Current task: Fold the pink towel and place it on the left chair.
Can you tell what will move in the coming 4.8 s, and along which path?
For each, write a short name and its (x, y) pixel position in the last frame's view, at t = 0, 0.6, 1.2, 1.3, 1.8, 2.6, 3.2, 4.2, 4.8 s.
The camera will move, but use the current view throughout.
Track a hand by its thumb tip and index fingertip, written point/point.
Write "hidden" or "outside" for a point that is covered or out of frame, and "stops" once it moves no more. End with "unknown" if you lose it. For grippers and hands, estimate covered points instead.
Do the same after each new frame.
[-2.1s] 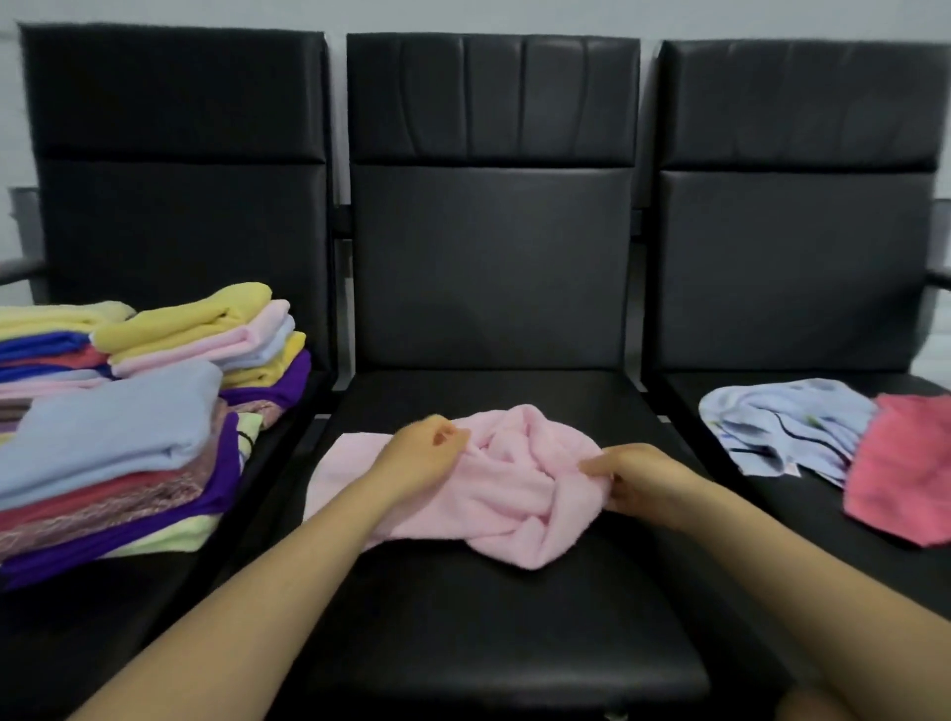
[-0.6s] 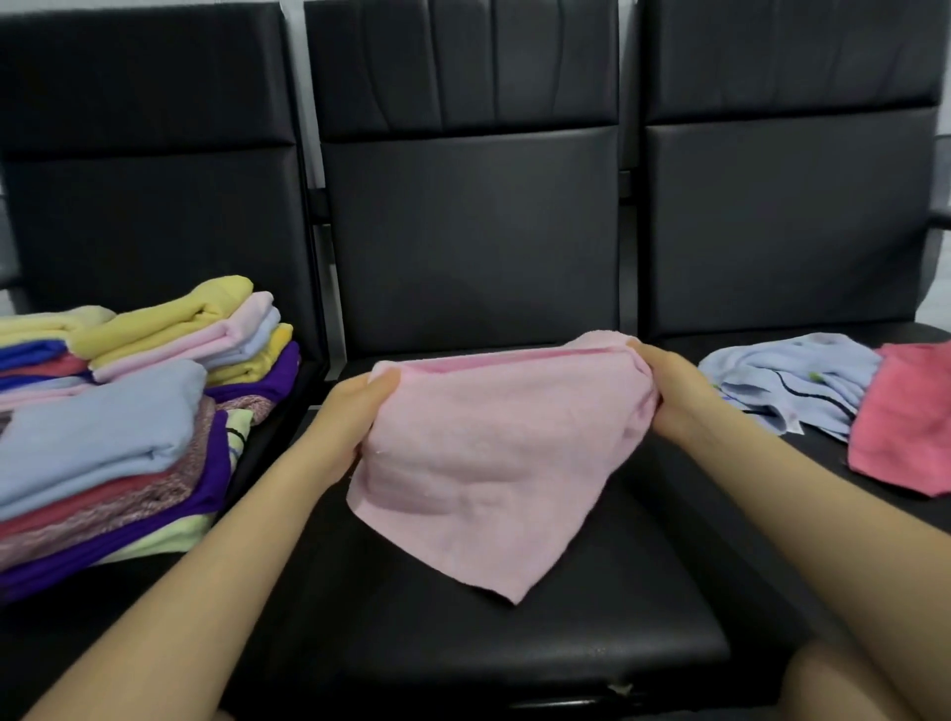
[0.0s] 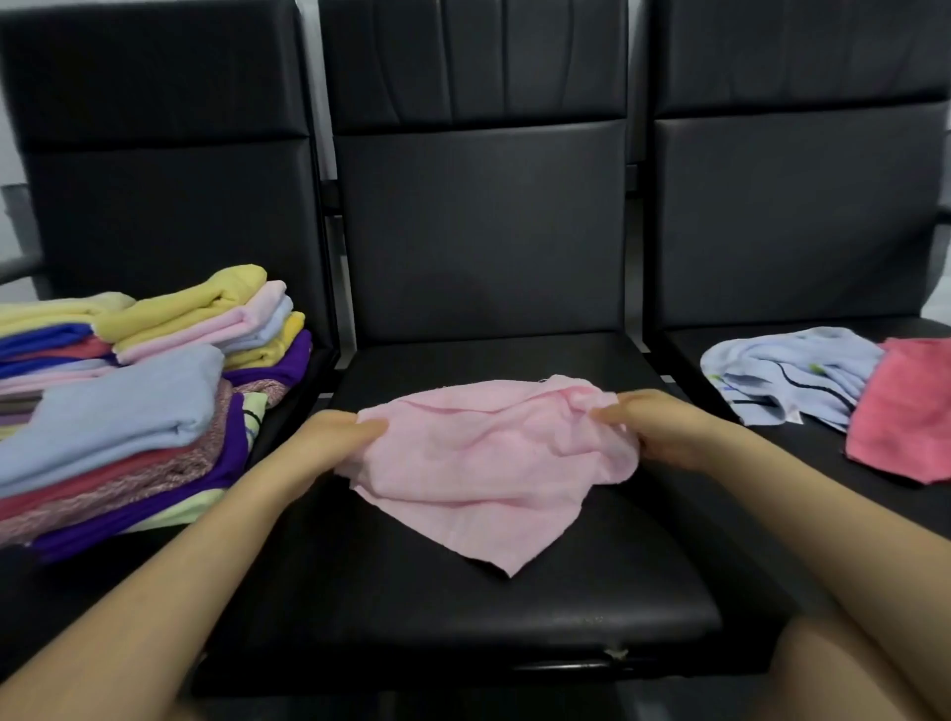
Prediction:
light pink towel: (493, 458) (541, 493) (514, 560) (513, 558) (548, 532) (506, 541) (519, 525) (529, 548) (515, 501)
left hand: (384, 418)/(370, 428) (372, 444)/(388, 449) (441, 421)/(435, 431) (432, 412)/(437, 416) (458, 404)/(448, 440) (406, 411)/(394, 451) (434, 399)/(430, 400) (396, 441)/(400, 449) (396, 358)/(406, 357)
right hand: (589, 419)/(582, 425) (685, 392)/(688, 403) (526, 438)/(526, 412) (493, 472)/(492, 443) (633, 366)/(624, 372) (489, 396)/(497, 369) (511, 405)/(524, 418) (540, 398)/(571, 419) (581, 325)/(576, 338)

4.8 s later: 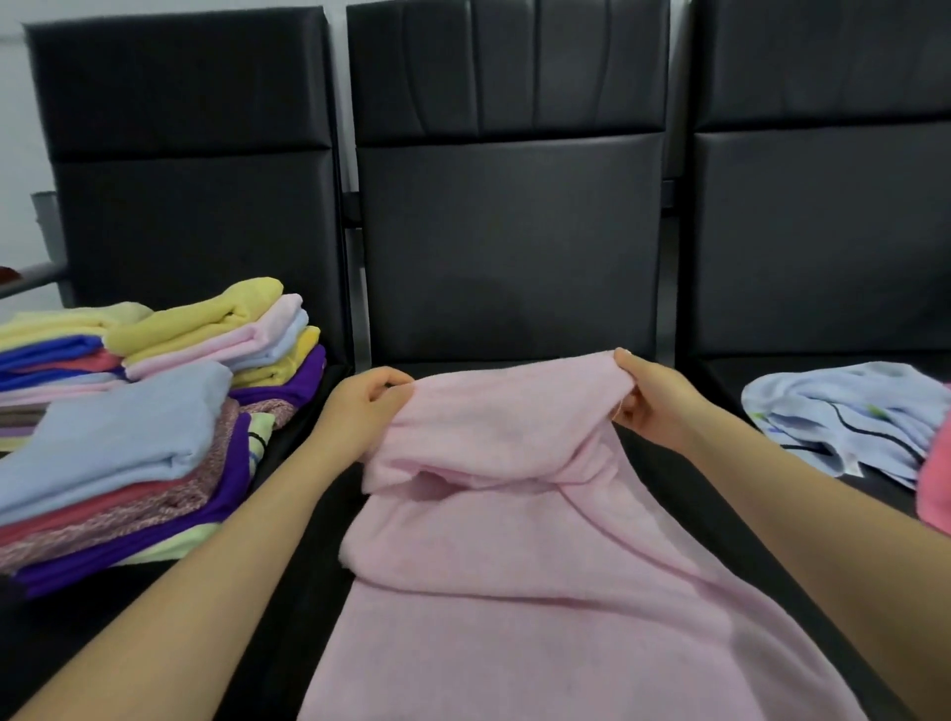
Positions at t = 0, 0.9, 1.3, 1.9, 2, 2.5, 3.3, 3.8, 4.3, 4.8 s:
light pink towel: (532, 550) (545, 571) (550, 577) (533, 501) (532, 501) (526, 479) (516, 477) (516, 471) (531, 461) (536, 573)
left hand: (409, 385)/(419, 384) (500, 494)/(488, 516) (488, 640)/(464, 640) (492, 551)/(472, 491) (487, 614)/(480, 552) (404, 458)/(423, 484) (423, 451)/(402, 482) (389, 420)/(391, 438) (438, 448)/(439, 469) (416, 515)/(397, 554)
right hand: (611, 355)/(605, 370) (568, 473)/(561, 498) (584, 705)/(607, 673) (510, 641)/(527, 557) (519, 626)/(530, 562) (562, 474)/(557, 493) (538, 498)/(550, 485) (612, 475)/(619, 492) (626, 451)/(648, 474) (663, 513)/(688, 542)

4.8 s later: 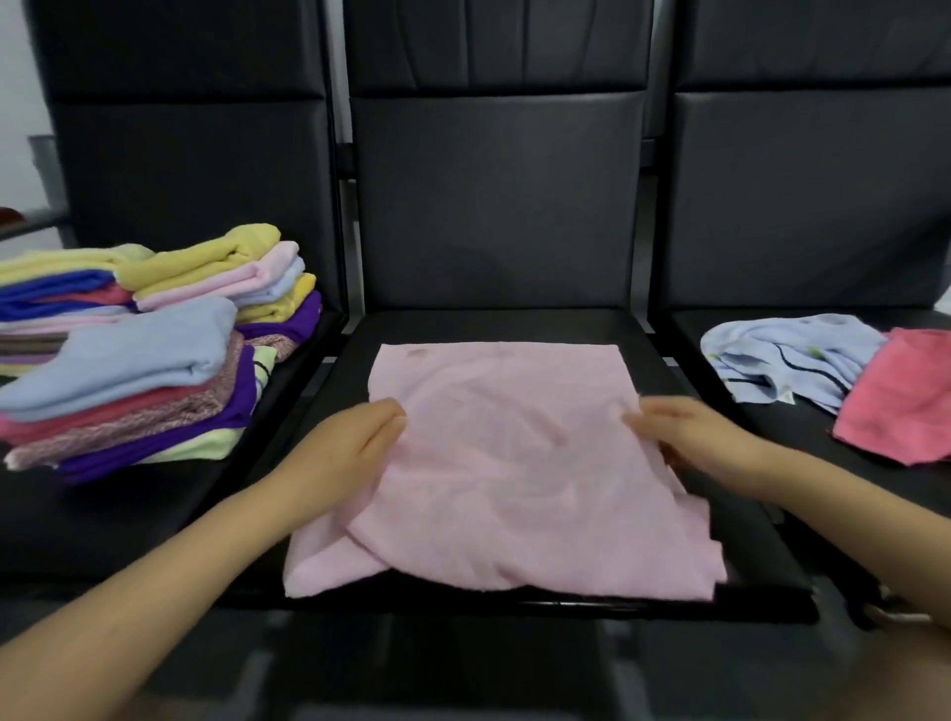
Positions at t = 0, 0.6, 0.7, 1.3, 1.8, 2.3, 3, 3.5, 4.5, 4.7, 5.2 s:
light pink towel: (505, 468) (499, 448) (499, 453) (498, 458) (477, 309) (510, 260) (489, 455) (496, 436) (492, 423) (484, 424) (479, 407)
left hand: (404, 416)/(388, 446) (391, 312)/(397, 323) (391, 325)/(396, 333) (395, 358)/(395, 352) (305, 161)/(315, 178) outside (356, 319)/(361, 316) (421, 352)/(423, 338) (497, 494)/(499, 461) (503, 511)/(490, 487) (492, 444)/(463, 444)
right hand: (612, 419)/(630, 439) (626, 316)/(622, 347) (612, 341)/(616, 356) (591, 357)/(601, 369) (682, 123)/(703, 174) outside (604, 307)/(608, 315) (590, 333)/(596, 324) (667, 477)/(649, 451) (624, 490)/(613, 456) (556, 463)/(550, 454)

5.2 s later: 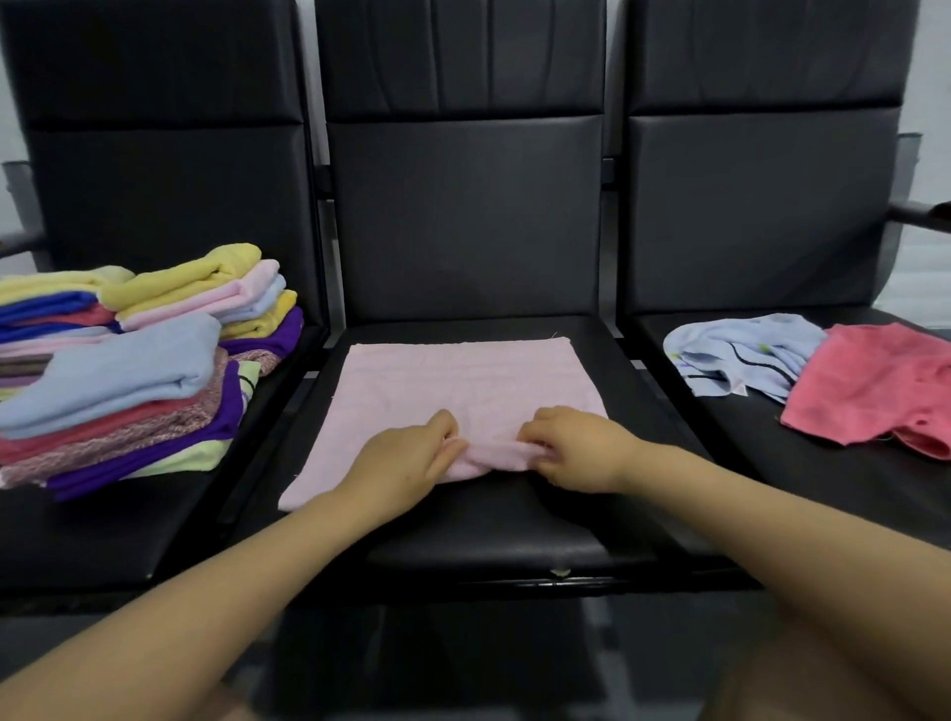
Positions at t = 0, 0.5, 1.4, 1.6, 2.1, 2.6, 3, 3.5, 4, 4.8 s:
light pink towel: (458, 409) (471, 416) (482, 448) (483, 433) (483, 437) (445, 436) (428, 435) (416, 426) (394, 434) (306, 361)
left hand: (470, 441)/(444, 444) (388, 459)/(378, 471) (348, 378)/(353, 392) (356, 366)/(360, 361) (355, 392)/(345, 380) (332, 406)/(337, 395) (390, 392)/(397, 405) (388, 383)/(393, 367) (349, 404)/(328, 403) (314, 323)/(312, 332)
right hand: (531, 457)/(525, 450) (571, 411)/(585, 416) (592, 387)/(595, 398) (601, 373)/(601, 381) (576, 406)/(613, 405) (539, 359)/(545, 386) (467, 396)/(460, 397) (471, 404)/(486, 389) (454, 410)/(470, 401) (363, 345)/(370, 353)

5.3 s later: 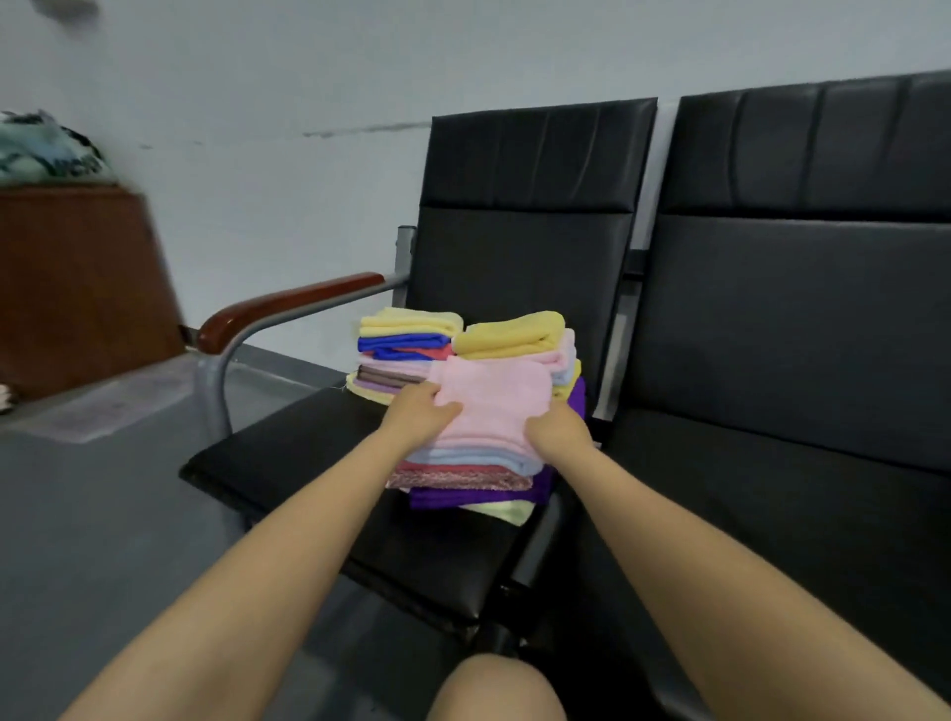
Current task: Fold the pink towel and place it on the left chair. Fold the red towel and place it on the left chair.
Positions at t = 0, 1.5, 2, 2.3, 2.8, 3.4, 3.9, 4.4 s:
light pink towel: (490, 401) hidden hidden hidden (517, 407) stops
coral red towel: hidden outside outside outside outside (839, 615) (784, 592) (821, 543)
left hand: (458, 403)/(437, 394) outside outside outside outside (643, 482)/(635, 484) (626, 496)/(633, 486) (645, 474)/(644, 459)
right hand: (534, 421)/(533, 419) outside outside unknown

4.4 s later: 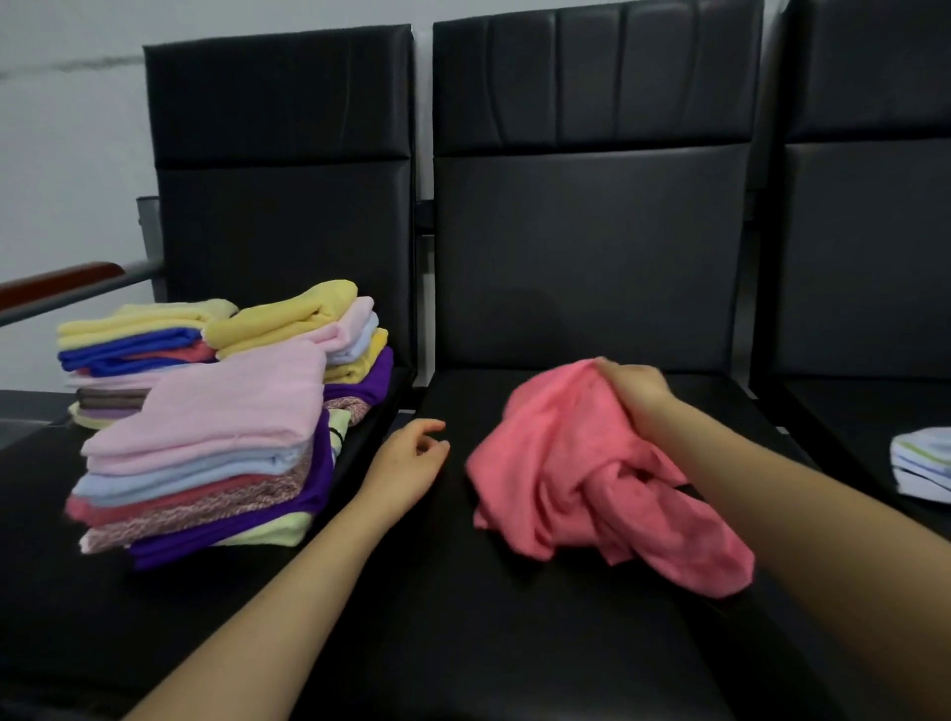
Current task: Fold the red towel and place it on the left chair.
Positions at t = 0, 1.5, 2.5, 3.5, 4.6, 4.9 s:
coral red towel: (587, 473) (608, 484) (615, 491) (575, 442) (604, 486) (627, 570)
left hand: (443, 441)/(444, 424) (490, 446)/(448, 413) (598, 458)/(584, 455) (437, 343)/(444, 327) (518, 510)/(509, 523) (574, 586)/(567, 619)
right hand: (594, 359)/(593, 380) (672, 477)/(690, 480) (669, 497)/(675, 487) (776, 333)/(762, 332) (707, 454)/(694, 471) (709, 555)/(751, 607)

